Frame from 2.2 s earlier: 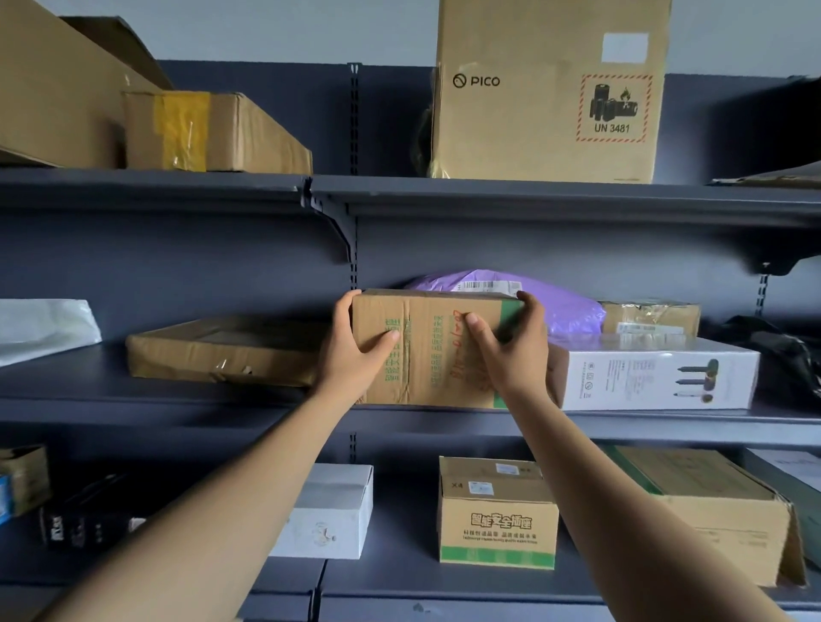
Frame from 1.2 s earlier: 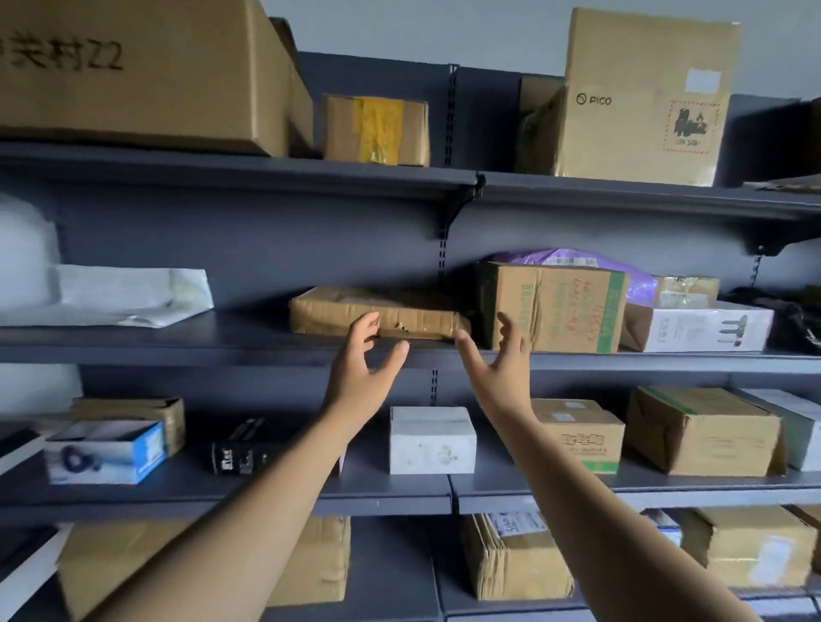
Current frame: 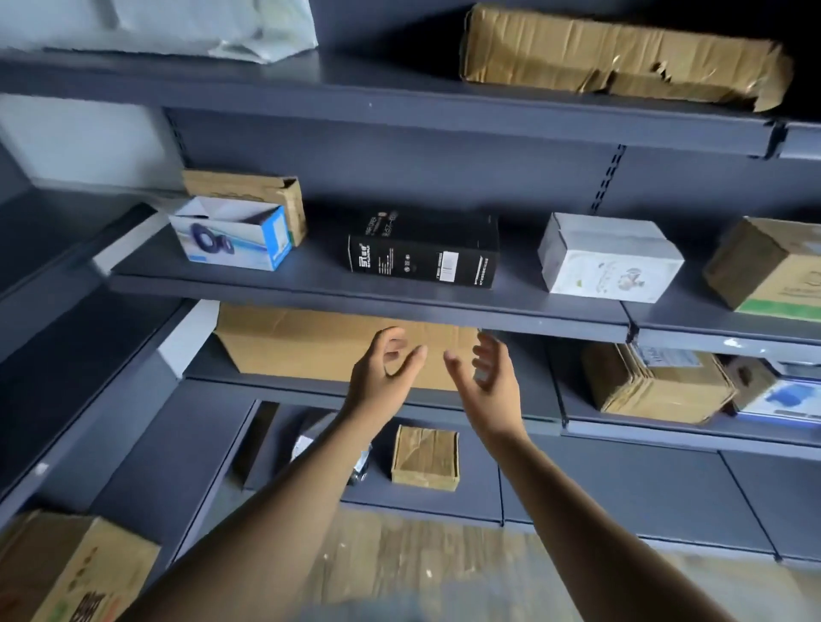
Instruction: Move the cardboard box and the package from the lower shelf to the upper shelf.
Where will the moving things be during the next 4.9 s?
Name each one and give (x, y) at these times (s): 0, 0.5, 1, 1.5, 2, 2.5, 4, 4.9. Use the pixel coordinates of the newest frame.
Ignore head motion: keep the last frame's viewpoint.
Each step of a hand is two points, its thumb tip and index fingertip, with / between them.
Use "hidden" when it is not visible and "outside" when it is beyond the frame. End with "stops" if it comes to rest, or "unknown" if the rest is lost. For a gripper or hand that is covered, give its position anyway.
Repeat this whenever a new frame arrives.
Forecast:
small cardboard box with clear tape: (426, 458) (426, 458) (426, 458) (426, 459) (425, 459) (428, 486) (565, 118) outside
left hand: (424, 349)/(409, 336) (404, 462)/(391, 455) (410, 473)/(396, 459) (416, 474)/(395, 451) (410, 470)/(392, 447) (410, 483)/(388, 458) (483, 53)/outside outside
right hand: (449, 354)/(475, 335) (431, 477)/(456, 466) (436, 477)/(457, 466) (435, 479)/(456, 463) (436, 473)/(454, 461) (444, 491)/(468, 478) (762, 45)/(806, 7) outside

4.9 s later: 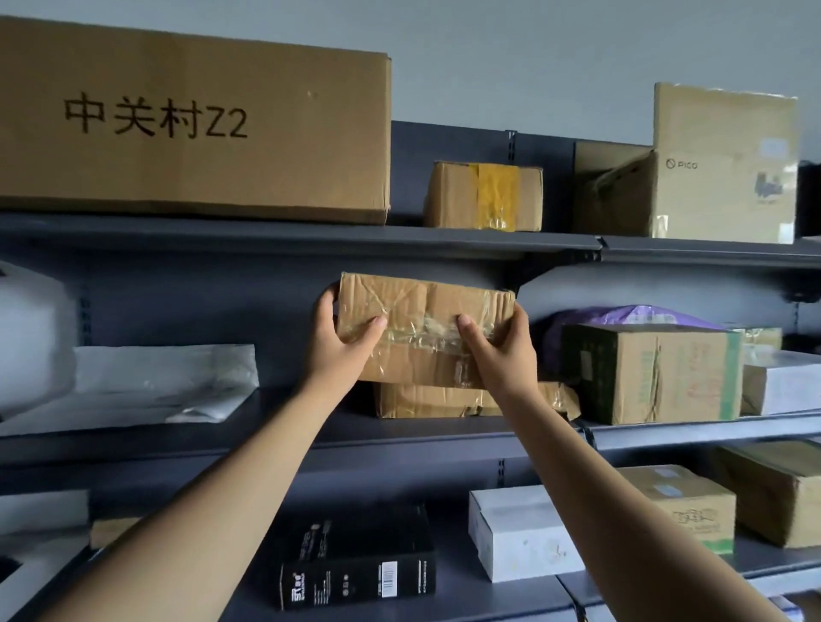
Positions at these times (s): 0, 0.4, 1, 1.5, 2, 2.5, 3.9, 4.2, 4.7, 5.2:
left hand: (381, 320)/(340, 289) (396, 328)/(355, 300) (400, 338)/(360, 309) (402, 357)/(367, 329) (391, 375)/(361, 348) (88, 455)/(66, 424) outside outside outside outside
right hand: (459, 320)/(490, 306) (462, 324)/(485, 312) (463, 334)/(486, 323) (476, 348)/(493, 338) (458, 365)/(486, 342) (118, 449)/(203, 395) outside outside outside outside

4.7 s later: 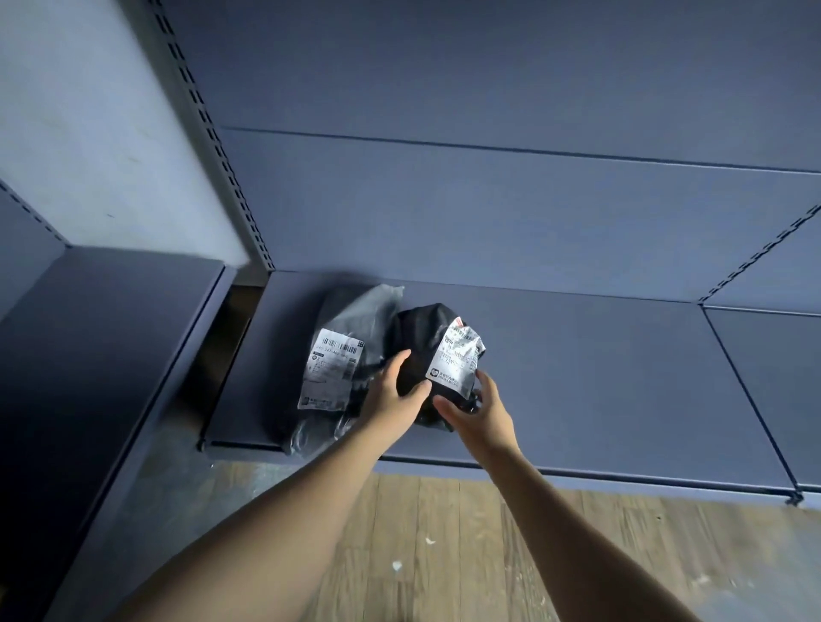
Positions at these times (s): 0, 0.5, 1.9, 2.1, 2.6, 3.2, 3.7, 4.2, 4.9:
black plastic package: (436, 359) (456, 441) hidden hidden hidden hidden hidden hidden hidden
left hand: (428, 382)/(409, 349) (450, 460)/(412, 410) unknown
right hand: (437, 399)/(470, 372) (473, 479)/(498, 463) unknown

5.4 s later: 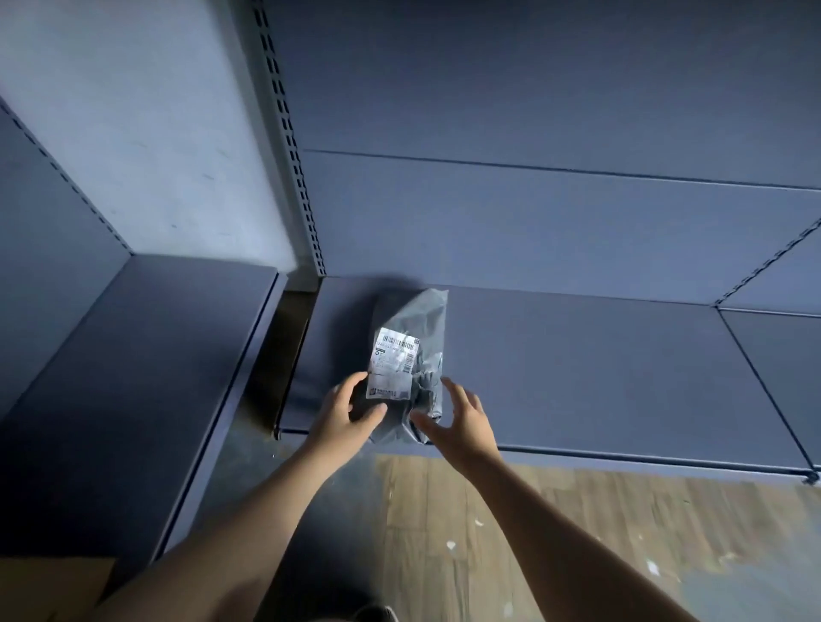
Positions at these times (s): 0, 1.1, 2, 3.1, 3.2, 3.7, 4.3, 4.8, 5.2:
gray plastic package: (405, 365) (497, 558) hidden hidden hidden hidden hidden hidden hidden
left hand: (382, 406)/(366, 373) (459, 598)/(418, 476) unknown
right hand: (412, 413)/(442, 374) outside/(541, 515) unknown

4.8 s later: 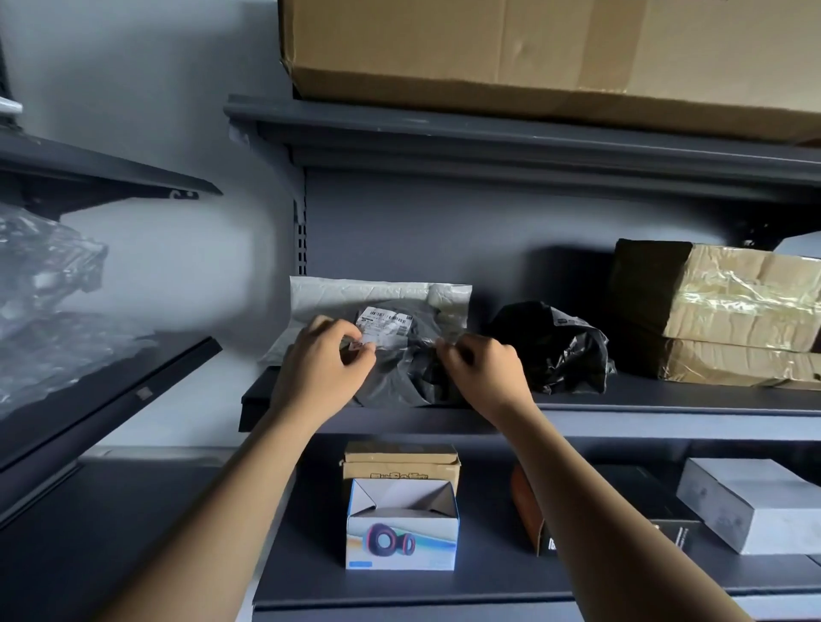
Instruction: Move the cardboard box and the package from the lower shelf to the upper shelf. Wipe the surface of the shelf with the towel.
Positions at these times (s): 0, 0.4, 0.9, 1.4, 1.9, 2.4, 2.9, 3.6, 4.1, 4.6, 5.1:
left hand: (367, 345)/(359, 342) (499, 343)/(500, 344) outside unknown
right hand: (440, 342)/(470, 373) (554, 358)/(561, 373) outside unknown

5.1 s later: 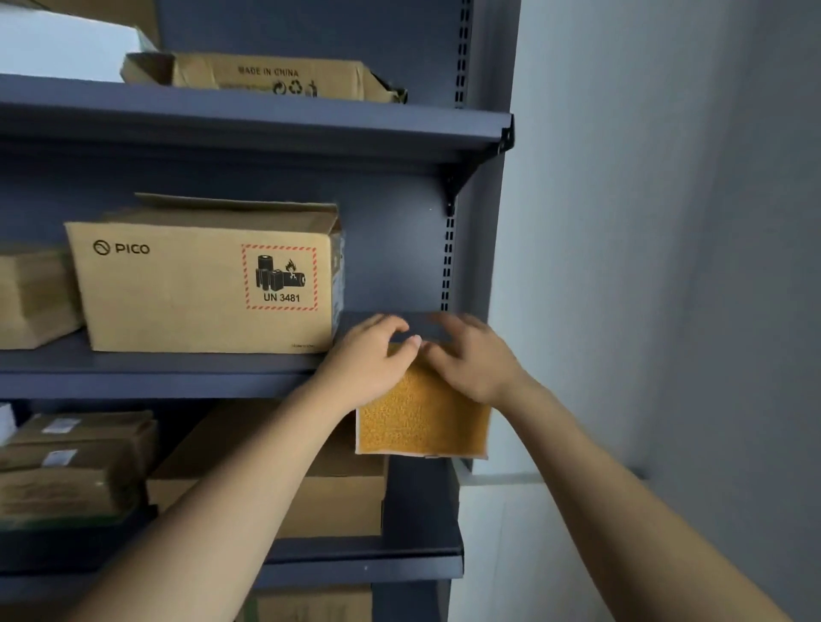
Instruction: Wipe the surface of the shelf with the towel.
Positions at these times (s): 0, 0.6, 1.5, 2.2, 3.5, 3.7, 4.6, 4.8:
yellow towel: (422, 400) (396, 406) outside outside outside outside outside outside
left hand: (416, 332)/(410, 321) (403, 359)/(409, 343) (364, 582)/(377, 535) outside outside outside outside outside
right hand: (422, 339)/(427, 313) (422, 358)/(419, 356) (423, 566)/(407, 531) outside outside outside outside outside

